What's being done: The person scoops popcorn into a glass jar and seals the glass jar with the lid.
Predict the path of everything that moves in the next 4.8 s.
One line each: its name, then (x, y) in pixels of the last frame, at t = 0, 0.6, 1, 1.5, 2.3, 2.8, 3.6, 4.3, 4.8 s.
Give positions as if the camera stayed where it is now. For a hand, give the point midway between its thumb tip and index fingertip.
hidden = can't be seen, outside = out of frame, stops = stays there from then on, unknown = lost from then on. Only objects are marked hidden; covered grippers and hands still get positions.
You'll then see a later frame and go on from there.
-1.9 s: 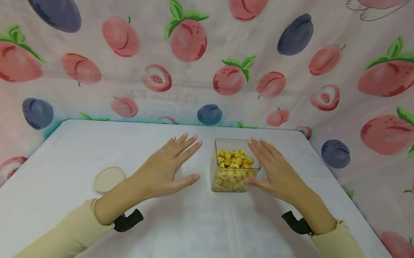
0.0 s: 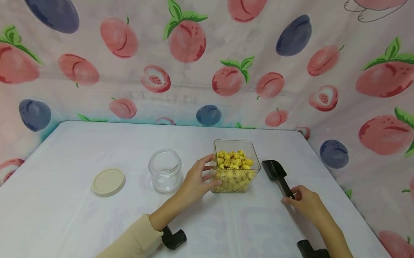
black plastic scoop: (278, 175) (277, 172) (280, 160) (285, 150) (274, 140) (267, 145) (259, 150) (253, 153) (254, 153)
right hand: (287, 195) (295, 190) (300, 174) (306, 148) (300, 124) (281, 130) (272, 133) (269, 135) (271, 137)

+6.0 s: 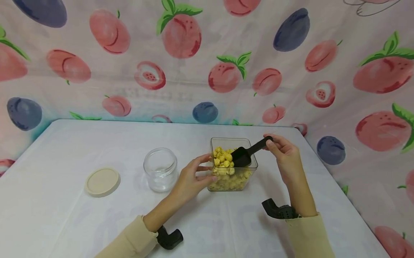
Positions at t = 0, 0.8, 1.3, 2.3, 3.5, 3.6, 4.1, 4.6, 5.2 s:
right hand: (265, 138) (261, 145) (261, 151) (262, 158) (262, 155) (263, 155) (261, 156) (267, 157) (262, 157)

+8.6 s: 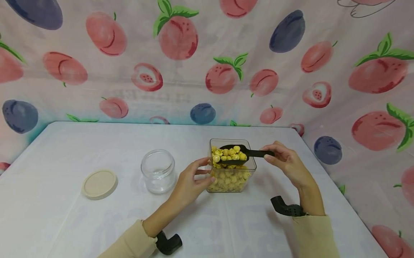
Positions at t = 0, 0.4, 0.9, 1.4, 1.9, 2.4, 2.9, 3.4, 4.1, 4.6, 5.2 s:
black plastic scoop: (244, 153) (240, 155) (244, 151) (242, 148) (235, 147) (225, 144) (208, 141) (193, 144) (186, 147) (188, 150) (188, 150)
left hand: (214, 167) (214, 167) (214, 167) (214, 168) (203, 163) (168, 163) (146, 163) (150, 166) stops
right hand: (264, 154) (259, 155) (263, 152) (261, 150) (256, 150) (247, 146) (231, 142) (216, 143) (208, 144) stops

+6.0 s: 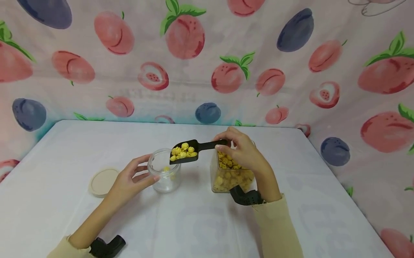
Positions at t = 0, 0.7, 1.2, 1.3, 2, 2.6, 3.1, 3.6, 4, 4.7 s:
black plastic scoop: (195, 149) (193, 150) (193, 149) (192, 149) (190, 149) (201, 147) (221, 134) (248, 135) (257, 135) (261, 141)
left hand: (158, 165) (157, 165) (158, 165) (158, 165) (158, 165) (157, 165) (157, 165) (156, 165) (172, 166) (218, 162)
right hand: (216, 145) (212, 145) (213, 144) (213, 144) (211, 142) (223, 139) (248, 128) (278, 124) (286, 124) (276, 122)

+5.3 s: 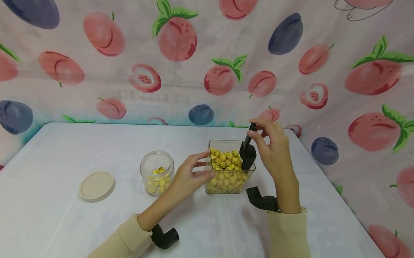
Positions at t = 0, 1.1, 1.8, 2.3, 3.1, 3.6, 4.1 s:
black plastic scoop: (248, 149) (245, 149) (238, 150) (238, 150) (238, 149) (234, 155) (236, 156)
right hand: (251, 128) (257, 132) (257, 134) (258, 136) (261, 139) (257, 147) (254, 151)

